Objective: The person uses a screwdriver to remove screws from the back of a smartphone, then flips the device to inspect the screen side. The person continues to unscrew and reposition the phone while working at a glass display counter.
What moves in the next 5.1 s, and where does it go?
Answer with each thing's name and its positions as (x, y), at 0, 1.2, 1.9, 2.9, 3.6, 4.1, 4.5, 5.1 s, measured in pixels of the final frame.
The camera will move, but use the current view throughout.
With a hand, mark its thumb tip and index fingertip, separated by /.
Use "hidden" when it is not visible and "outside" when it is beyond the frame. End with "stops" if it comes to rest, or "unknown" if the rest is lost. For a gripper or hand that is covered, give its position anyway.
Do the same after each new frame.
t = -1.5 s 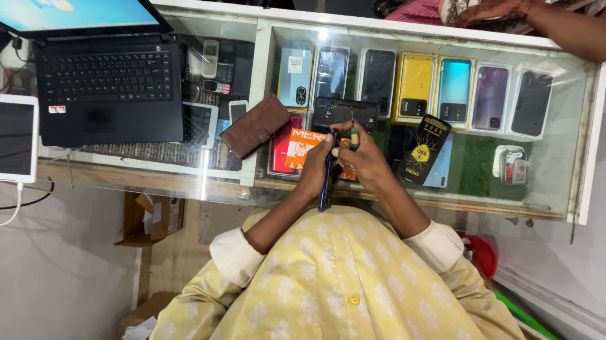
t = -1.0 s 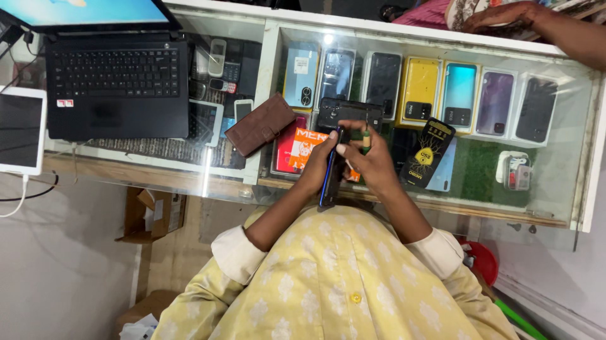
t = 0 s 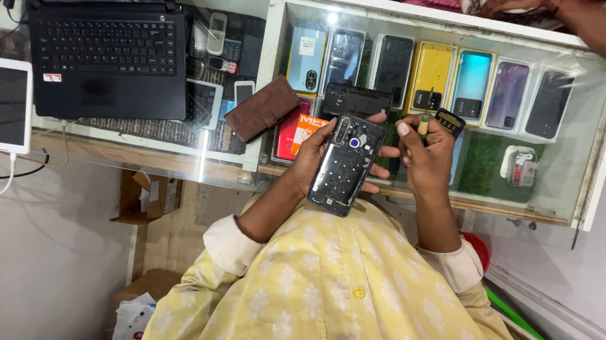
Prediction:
dark smartphone with back cover removed: (347, 164) (330, 158) (326, 157) (329, 156) (327, 158) (327, 162) (327, 158) (372, 180)
green screwdriver with yellowish band: (423, 127) (402, 135) (386, 146) (375, 141) (407, 135) (404, 136) (390, 133) (379, 127)
left hand: (333, 114)/(383, 115) (315, 111)/(366, 110) (316, 114)/(356, 106) (329, 124)/(351, 115) (309, 109)/(366, 116) (308, 115)/(368, 123) (307, 112)/(366, 119) (346, 135)/(401, 137)
right hand: (403, 125)/(402, 126) (396, 135)/(407, 129) (385, 144)/(391, 138) (371, 138)/(385, 140) (408, 137)/(408, 131) (402, 142)/(407, 125) (384, 139)/(400, 118) (414, 152)/(413, 140)

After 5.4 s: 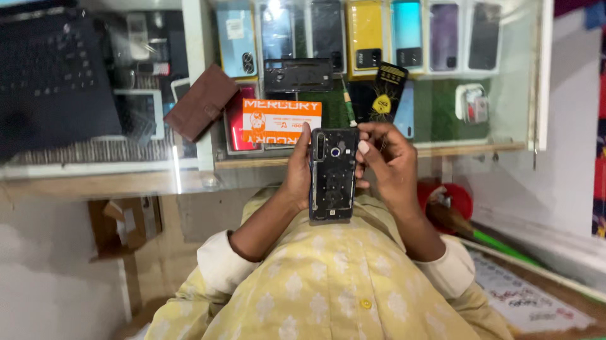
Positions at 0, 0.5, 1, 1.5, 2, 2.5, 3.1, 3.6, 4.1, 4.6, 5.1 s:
dark smartphone with back cover removed: (332, 175) (327, 269) outside outside outside outside outside (355, 279) (340, 228) (367, 170) (361, 175)
green screwdriver with white cap: hidden hidden hidden hidden hidden outside outside outside (398, 294) (475, 198) (475, 170)
left hand: (302, 124)/(361, 135) (344, 211)/(372, 260) (420, 329)/outside outside outside outside outside (372, 270)/(391, 246) (352, 211)/(362, 184) (375, 164)/(376, 138) (367, 153)/(367, 132)
right hand: (362, 145)/(361, 131) (372, 261)/(377, 248) outside outside outside outside outside (400, 296)/(406, 292) (389, 229)/(392, 223) (415, 167)/(426, 160) (409, 153)/(419, 146)

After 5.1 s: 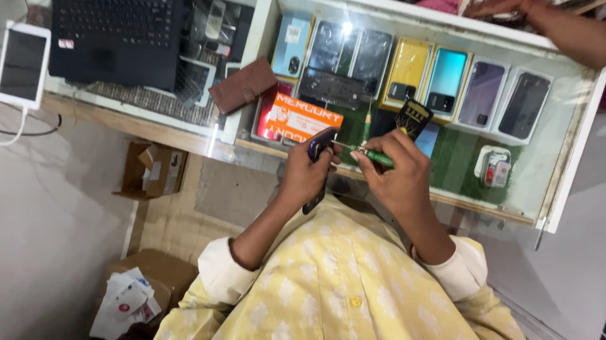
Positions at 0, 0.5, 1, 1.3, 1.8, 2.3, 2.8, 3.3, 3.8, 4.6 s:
dark smartphone with back cover removed: (318, 170) (298, 154) (283, 150) (280, 150) (279, 148) (280, 144) (274, 133) (274, 122) (282, 117) (282, 114)
green screwdriver with white cap: (366, 153) (290, 116) (213, 80) (204, 75) (212, 75) (228, 71) (252, 71) (353, 105) (345, 115) (345, 115)
left hand: (330, 149)/(337, 129) (310, 132)/(320, 120) (298, 125)/(308, 125) (294, 126)/(304, 123) (292, 125)/(307, 116) (293, 123)/(310, 111) (279, 109)/(308, 103) (249, 62)/(307, 84) (257, 57)/(317, 77) (258, 54)/(323, 76)
right hand: (357, 152)/(370, 148) (328, 136)/(337, 127) (304, 123)/(315, 100) (300, 124)/(312, 96) (300, 124)/(310, 104) (308, 125)/(313, 111) (322, 117)/(329, 109) (382, 134)/(390, 117) (450, 120)/(472, 117) (326, 129)/(321, 127)

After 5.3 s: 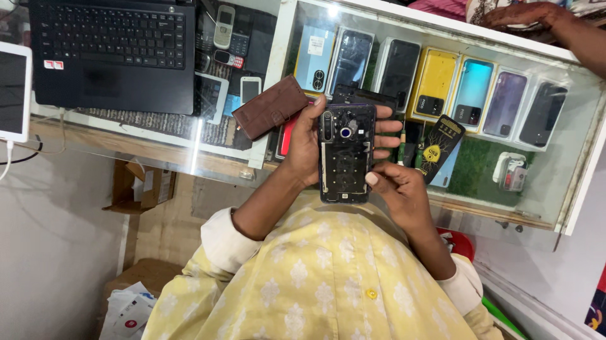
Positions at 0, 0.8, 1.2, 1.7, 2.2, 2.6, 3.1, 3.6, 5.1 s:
dark smartphone with back cover removed: (347, 153) (338, 175) (342, 178) (338, 166) (330, 167) (331, 162) (334, 144) (329, 141) (320, 164)
left hand: (320, 92)/(389, 110) (311, 108)/(376, 129) (316, 111)/(382, 135) (309, 98)/(377, 115) (300, 100)/(370, 115) (299, 98)/(364, 105) (296, 87)/(356, 81) (284, 87)/(351, 74) (323, 121)/(361, 129)
right hand: (370, 176)/(365, 180) (392, 154)/(404, 145) (395, 150)/(408, 139) (428, 180)/(420, 183) unknown

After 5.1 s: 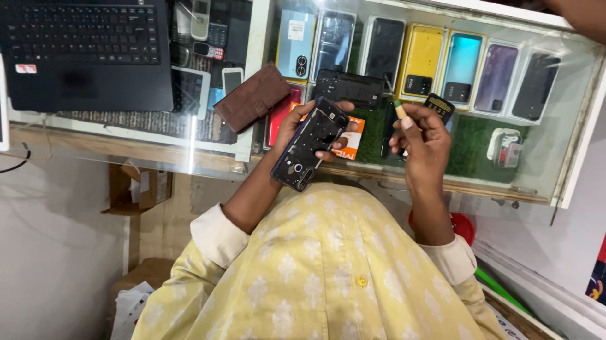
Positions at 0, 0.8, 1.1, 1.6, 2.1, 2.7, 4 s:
green screwdriver with yellowish band: (401, 113) (365, 140) (364, 137) (369, 134) (370, 133) stops
left hand: (311, 101)/(351, 106) (320, 105)/(357, 113) (321, 106)/(355, 112) (325, 103)/(353, 112) (328, 108)/(348, 115) (329, 107)/(350, 115) (326, 104)/(349, 112)
right hand: (405, 120)/(405, 110) (369, 144)/(369, 130) (367, 141)/(368, 129) (373, 137)/(375, 126) (368, 131)/(378, 131) (373, 130)/(374, 121) (370, 131)/(374, 117)

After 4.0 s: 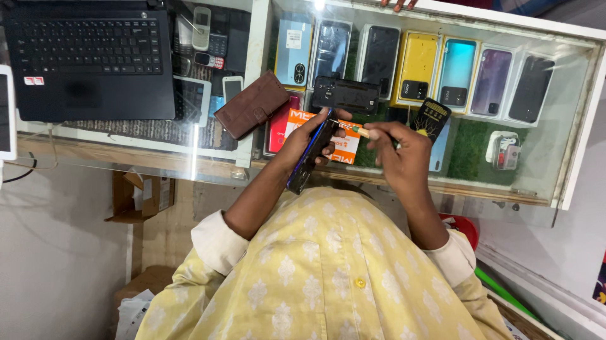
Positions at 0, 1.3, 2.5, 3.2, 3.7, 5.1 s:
dark smartphone with back cover removed: (312, 154) (320, 117) (325, 144) (332, 152) (317, 145) (314, 150)
green screwdriver with yellowish band: (369, 134) (379, 129) (393, 124) hidden hidden (389, 133)
left hand: (323, 109)/(346, 116) (327, 71)/(353, 90) (297, 94)/(360, 92) (304, 95)/(371, 111) (293, 88)/(353, 104) (323, 120)/(347, 102)
right hand: (366, 134)/(370, 121) (375, 130)/(379, 124) (394, 123)/(403, 110) (383, 127)/(383, 123) (365, 126)/(367, 126) (386, 140)/(398, 138)

